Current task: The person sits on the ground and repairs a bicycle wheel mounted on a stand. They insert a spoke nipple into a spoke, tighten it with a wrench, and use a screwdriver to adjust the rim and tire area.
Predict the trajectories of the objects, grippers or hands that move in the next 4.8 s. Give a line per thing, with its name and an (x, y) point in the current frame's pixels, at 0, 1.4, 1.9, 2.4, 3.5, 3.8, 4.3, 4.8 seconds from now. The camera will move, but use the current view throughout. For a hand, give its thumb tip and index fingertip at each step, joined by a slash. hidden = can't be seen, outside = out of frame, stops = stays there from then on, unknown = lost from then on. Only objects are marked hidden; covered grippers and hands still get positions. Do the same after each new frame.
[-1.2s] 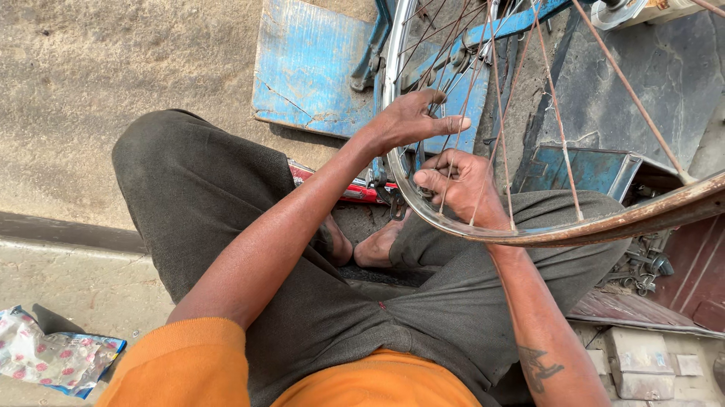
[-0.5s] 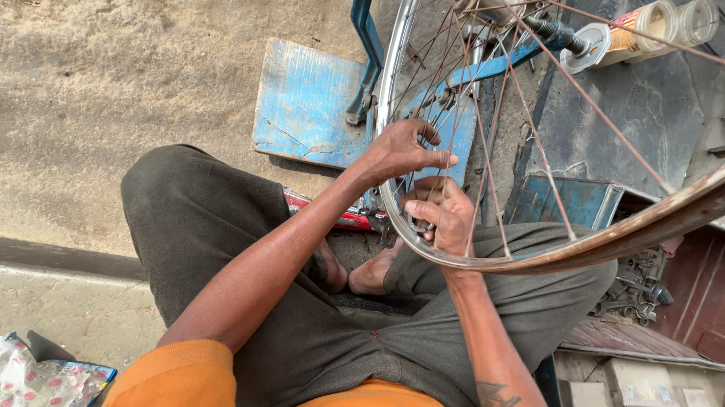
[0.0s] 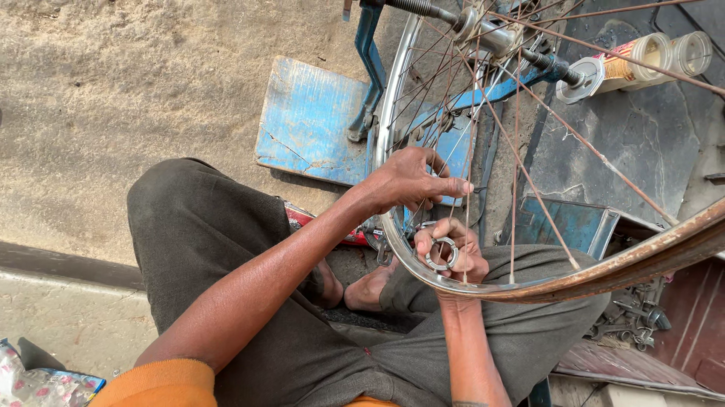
rusty spoked bicycle wheel: (527, 102) (521, 122) (530, 116) (541, 87) (556, 64) (554, 63) (537, 65) (539, 82)
round metal spoke wrench: (442, 253) (419, 231) (417, 224) (475, 142) (484, 163) (485, 168) (486, 176) (472, 226)
left hand: (466, 190)/(443, 179) (445, 174)/(426, 158) (436, 150)/(428, 154) (444, 157)/(428, 167) (442, 136)/(440, 143) (446, 152)/(436, 132) (412, 142)/(413, 149) (414, 169)/(422, 152)
right hand: (463, 260)/(442, 232) (420, 230)/(426, 219) (422, 217)/(422, 205) (490, 110)/(478, 106) (463, 126)/(466, 131) (447, 121)/(453, 126) (479, 133)/(477, 136) (464, 195)/(455, 188)

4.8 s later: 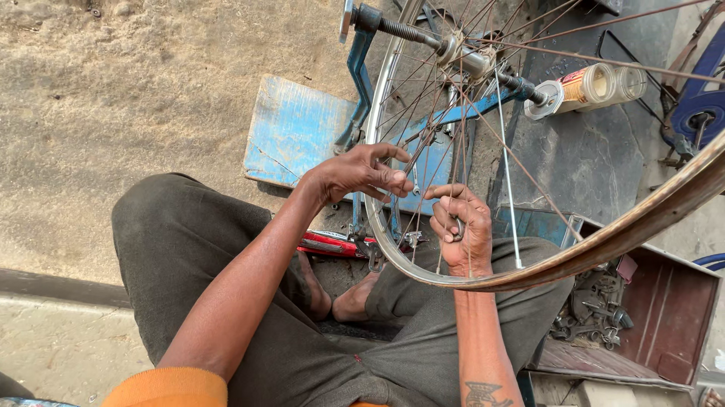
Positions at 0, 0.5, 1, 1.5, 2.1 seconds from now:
rusty spoked bicycle wheel: (510, 102) (514, 83) (513, 88) (510, 89) (509, 80)
left hand: (403, 178)/(408, 163) (424, 179)/(411, 184) (398, 182)/(414, 181) (414, 183)/(414, 182) (389, 150)/(388, 152)
right hand: (449, 202)/(439, 195) (412, 210)/(413, 193) (402, 198)/(405, 180) (398, 201)/(406, 183) (406, 186)/(405, 179)

